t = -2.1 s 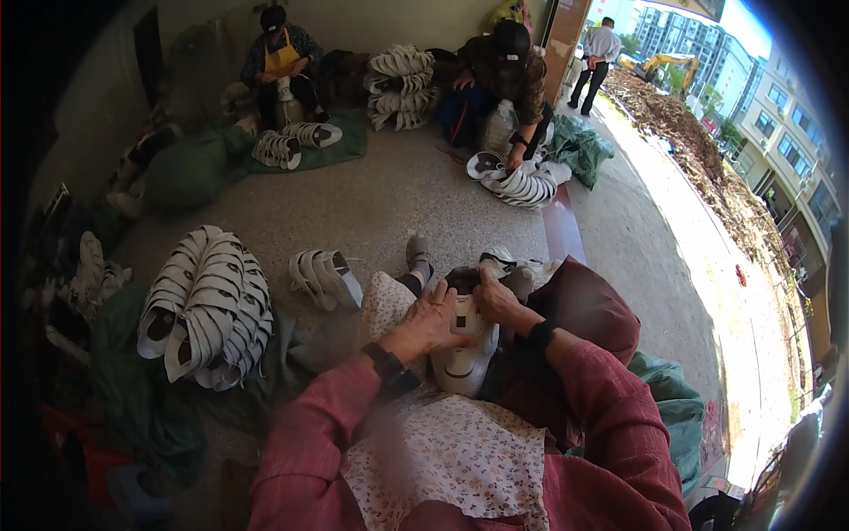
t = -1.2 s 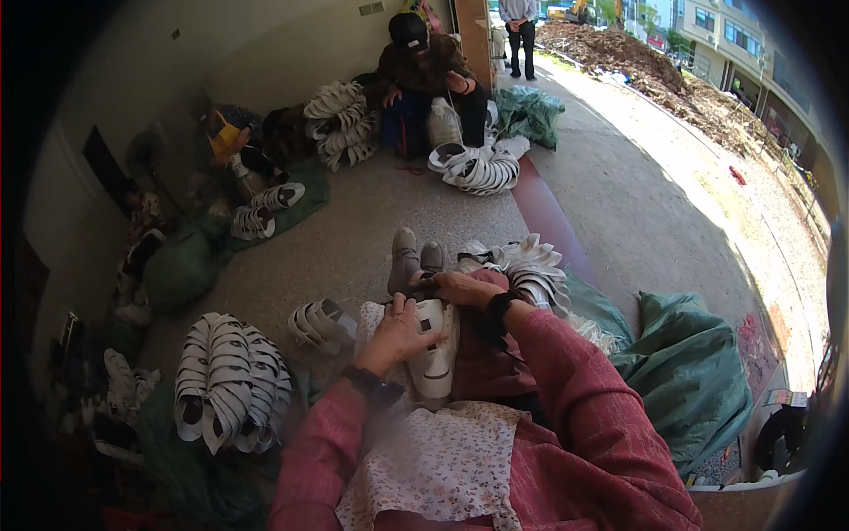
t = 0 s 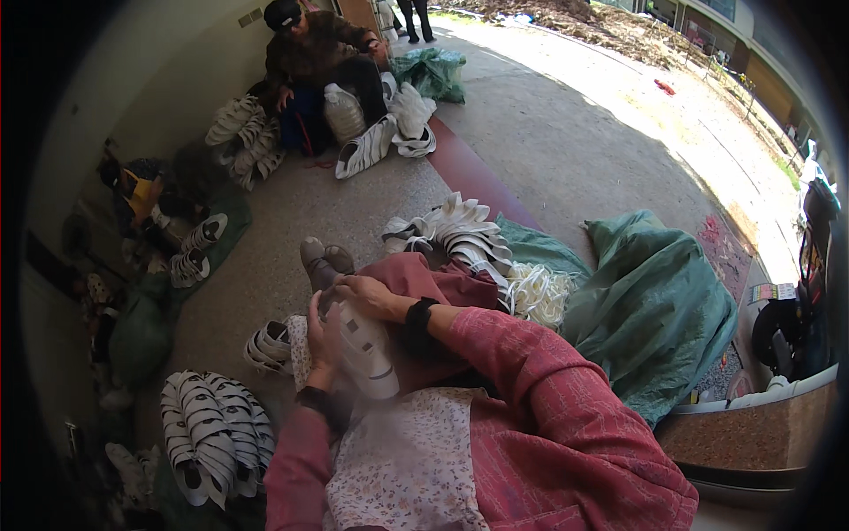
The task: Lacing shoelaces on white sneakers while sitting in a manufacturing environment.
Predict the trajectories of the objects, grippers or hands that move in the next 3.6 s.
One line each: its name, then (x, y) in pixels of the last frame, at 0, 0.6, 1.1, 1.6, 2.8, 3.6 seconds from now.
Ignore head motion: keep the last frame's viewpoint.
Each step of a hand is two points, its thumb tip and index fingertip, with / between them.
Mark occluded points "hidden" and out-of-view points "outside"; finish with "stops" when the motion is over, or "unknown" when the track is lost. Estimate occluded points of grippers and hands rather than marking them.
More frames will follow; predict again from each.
white sneaker upper: (363, 345) (358, 346) (367, 342) (357, 353) (362, 348) (331, 361)
white flat shoelace: hidden hidden hidden hidden (375, 301) (350, 345)
left hand: (337, 305)/(323, 291) (328, 311)/(333, 307) (325, 314)/(328, 303) (358, 319)/(333, 295) (370, 331)/(337, 282) (217, 431)/(240, 454)
right hand: (344, 296)/(339, 289) (529, 270)/(525, 270) (514, 347)/(521, 344) (505, 318)/(505, 313) (385, 308)/(380, 315) (550, 194)/(539, 200)

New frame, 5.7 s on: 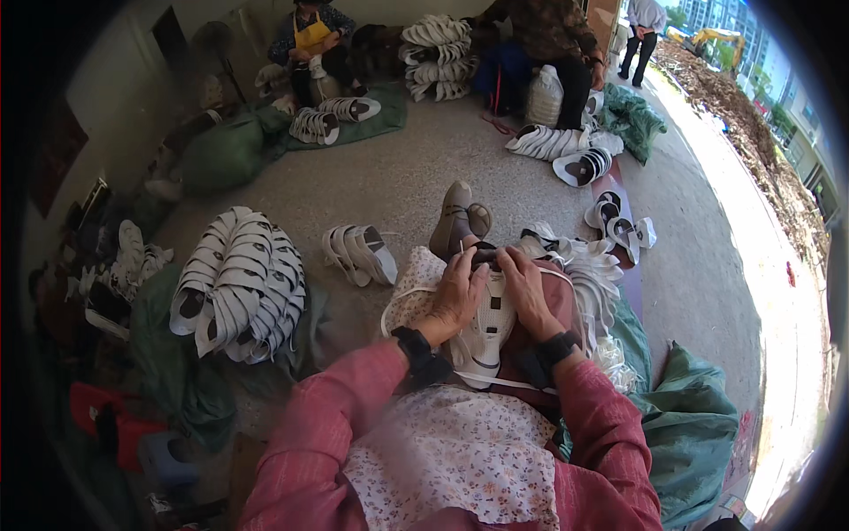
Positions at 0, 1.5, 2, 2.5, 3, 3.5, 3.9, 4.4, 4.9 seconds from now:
left hand: (484, 267)/(474, 249) (471, 284)/(473, 258) (486, 309)/(495, 303) (492, 316)/(497, 309) (488, 327)/(487, 317) (491, 323)/(488, 317) (484, 326)/(485, 319) (478, 327)/(484, 321) (475, 331)/(478, 326)
right hand: (501, 258)/(506, 246) (584, 267)/(582, 257) (575, 305)/(570, 298) (515, 331)/(514, 326) (513, 337)/(513, 335) (514, 330)/(514, 331) (509, 337)/(507, 335) stops

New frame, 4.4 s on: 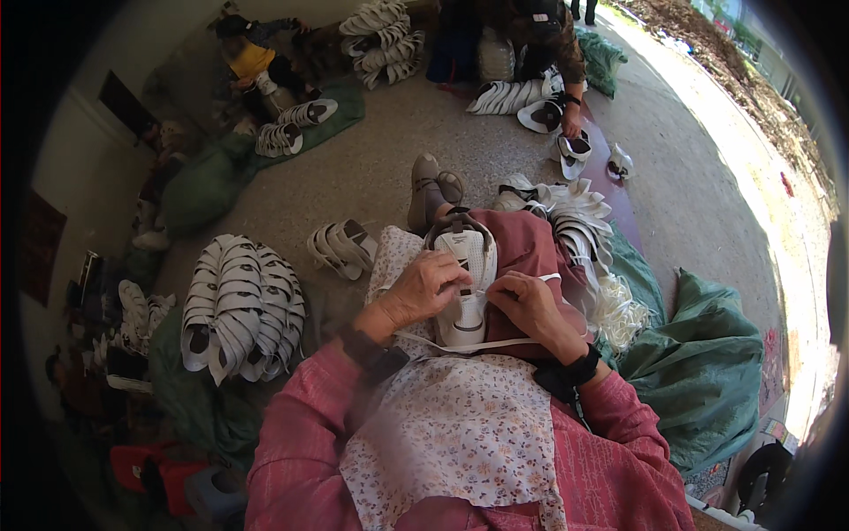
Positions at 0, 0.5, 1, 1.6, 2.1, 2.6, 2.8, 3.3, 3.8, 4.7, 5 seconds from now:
white flat shoelace: (475, 346) (474, 347) (474, 348) (474, 348) (474, 347) (465, 350) (462, 349) (470, 348) (467, 297) (451, 298) (474, 292)
left hand: (460, 292)/(463, 284) (458, 296)/(459, 290) (457, 298)/(460, 292) (451, 300)/(455, 284) (452, 298)/(454, 281) (447, 295)/(448, 285) (378, 277)/(373, 271) (343, 233)/(353, 241) (286, 294)/(284, 308) (185, 320)/(192, 322) (270, 271)/(275, 262)
right hand: (494, 296)/(494, 294) (489, 296)/(488, 295) (487, 299)/(486, 297) (486, 297)/(484, 290) (481, 294)/(479, 286) (477, 299)/(473, 288) (478, 296)/(473, 285) (522, 313)/(525, 309) (692, 282)/(688, 289) (702, 312)/(701, 304) (678, 282)/(672, 271)

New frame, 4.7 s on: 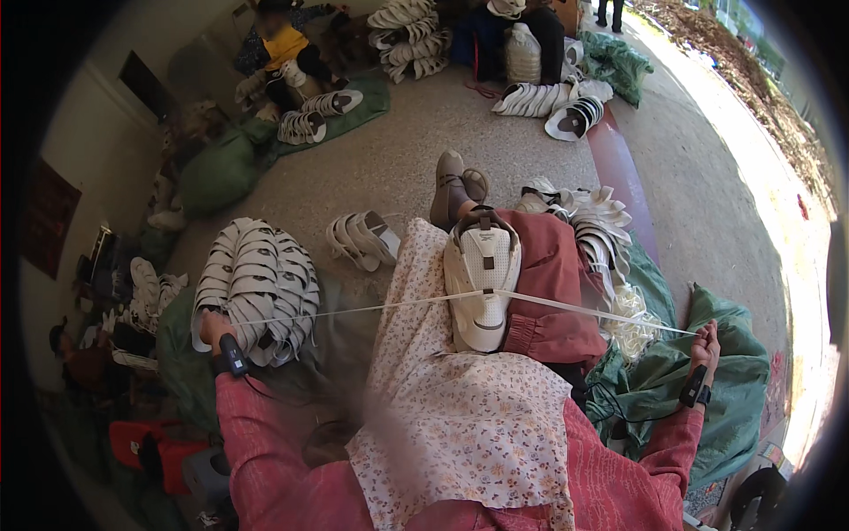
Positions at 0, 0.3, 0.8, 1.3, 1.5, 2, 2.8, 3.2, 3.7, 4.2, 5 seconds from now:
white sneaker upper: (483, 285) (483, 285) (483, 285) (483, 285) (483, 285) (483, 285) (504, 279) (503, 278) (502, 279) (499, 278) (483, 272)
white flat shoelace: (487, 292) (509, 290) (502, 287) (502, 290) (497, 290) (521, 289) (521, 303) (520, 309) (520, 300) (505, 289) (482, 289)
left hand: (225, 280)/(231, 283) (318, 244)/(323, 236) (472, 283)/(469, 280) (438, 301)/(434, 307) (405, 306)/(403, 312) (495, 283)/(499, 276) (511, 282)/(512, 279) (513, 287)/(515, 283) (514, 284)/(517, 279) (471, 227)/(472, 223) (445, 279)/(451, 277)
right hand: (724, 345)/(724, 337) (704, 310)/(700, 299) (578, 264)/(584, 243) (720, 345)/(718, 342) (714, 349)/(712, 352) (583, 264)/(579, 255) (522, 293)/(523, 299) (524, 294)/(528, 272) (524, 294)/(530, 282) (524, 292)/(529, 283) (511, 285)/(513, 283)

